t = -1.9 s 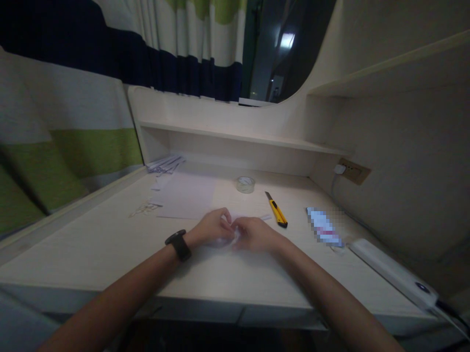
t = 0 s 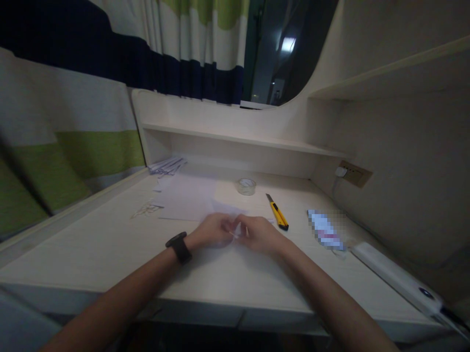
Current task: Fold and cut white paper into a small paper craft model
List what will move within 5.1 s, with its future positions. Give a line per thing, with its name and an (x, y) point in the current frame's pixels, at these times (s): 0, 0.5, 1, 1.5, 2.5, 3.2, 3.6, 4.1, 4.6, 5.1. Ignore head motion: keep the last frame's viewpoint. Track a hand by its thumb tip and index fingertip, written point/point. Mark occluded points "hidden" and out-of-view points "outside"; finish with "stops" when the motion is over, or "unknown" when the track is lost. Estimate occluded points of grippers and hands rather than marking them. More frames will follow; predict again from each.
left hand: (230, 237)/(233, 234) (232, 232)/(232, 233) (236, 231)/(234, 233) (233, 232)/(229, 236) (227, 232)/(226, 236) (229, 231)/(229, 234) (234, 228)/(233, 229) (235, 224)/(232, 221) (233, 227)/(231, 223) (232, 228)/(230, 223)
right hand: (240, 240)/(236, 228) (238, 233)/(241, 238) (243, 231)/(245, 238) (243, 233)/(244, 241) (241, 234)/(243, 240) (236, 234)/(241, 238) (240, 229)/(243, 217) (244, 224)/(241, 216) (239, 230)/(237, 224) (238, 236)/(232, 227)

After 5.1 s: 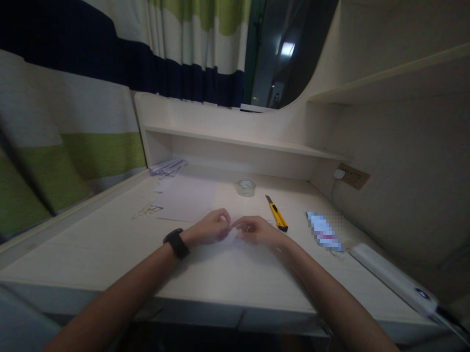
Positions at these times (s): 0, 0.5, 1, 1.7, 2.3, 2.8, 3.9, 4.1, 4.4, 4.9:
folded white paper: (230, 235) (222, 228) (225, 217) (228, 217) (227, 215) (227, 215) (225, 225) (223, 225) (223, 227) (225, 219)
left hand: (232, 228)/(230, 223) (217, 202)/(211, 207) (221, 220)/(226, 215) (219, 223)/(227, 223) (218, 223)/(226, 222) (219, 221)/(228, 219) (224, 226)/(231, 225) (225, 218)/(230, 218) (225, 225)/(231, 214) (221, 207)/(220, 197)
right hand: (238, 237)/(233, 228) (240, 249)/(239, 236) (237, 239)/(238, 235) (241, 243)/(233, 237) (239, 237)/(230, 229) (241, 235)/(234, 235) (235, 237)/(232, 235) (233, 239)/(231, 240) (231, 239)/(227, 236) (234, 228)/(231, 225)

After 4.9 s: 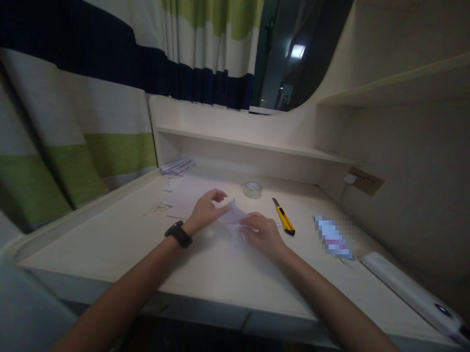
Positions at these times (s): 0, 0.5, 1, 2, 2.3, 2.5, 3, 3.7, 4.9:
folded white paper: (233, 220) (232, 231) (230, 228) (234, 226) (235, 229) (237, 229) (238, 230) (238, 229) (235, 224)
left hand: (229, 208)/(228, 198) (235, 205)/(239, 201) (231, 217)/(233, 212) (236, 220)/(237, 220) (236, 227)/(239, 221) (236, 228)/(241, 221) (236, 229)/(241, 221) (235, 227)/(242, 220) (236, 223)/(232, 219)
right hand: (241, 229)/(238, 226) (239, 229)/(238, 225) (236, 235)/(236, 229) (239, 237)/(237, 233) (239, 239)/(237, 235) (240, 239)/(238, 234) (240, 237)/(238, 232) (237, 237)/(238, 226) (238, 233)/(237, 227)

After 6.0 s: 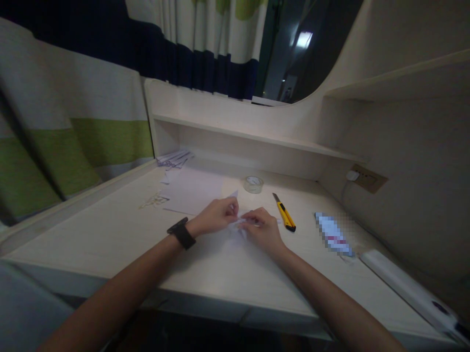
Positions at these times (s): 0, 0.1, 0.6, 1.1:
folded white paper: (236, 222) (237, 222) (245, 200) (243, 201)
left hand: (236, 219)/(236, 216) (236, 215)/(237, 212) (243, 198)/(244, 197) (242, 205)/(243, 199)
right hand: (240, 225)/(242, 218) (242, 223)/(244, 217) (254, 209)/(259, 209) (252, 213)/(259, 200)

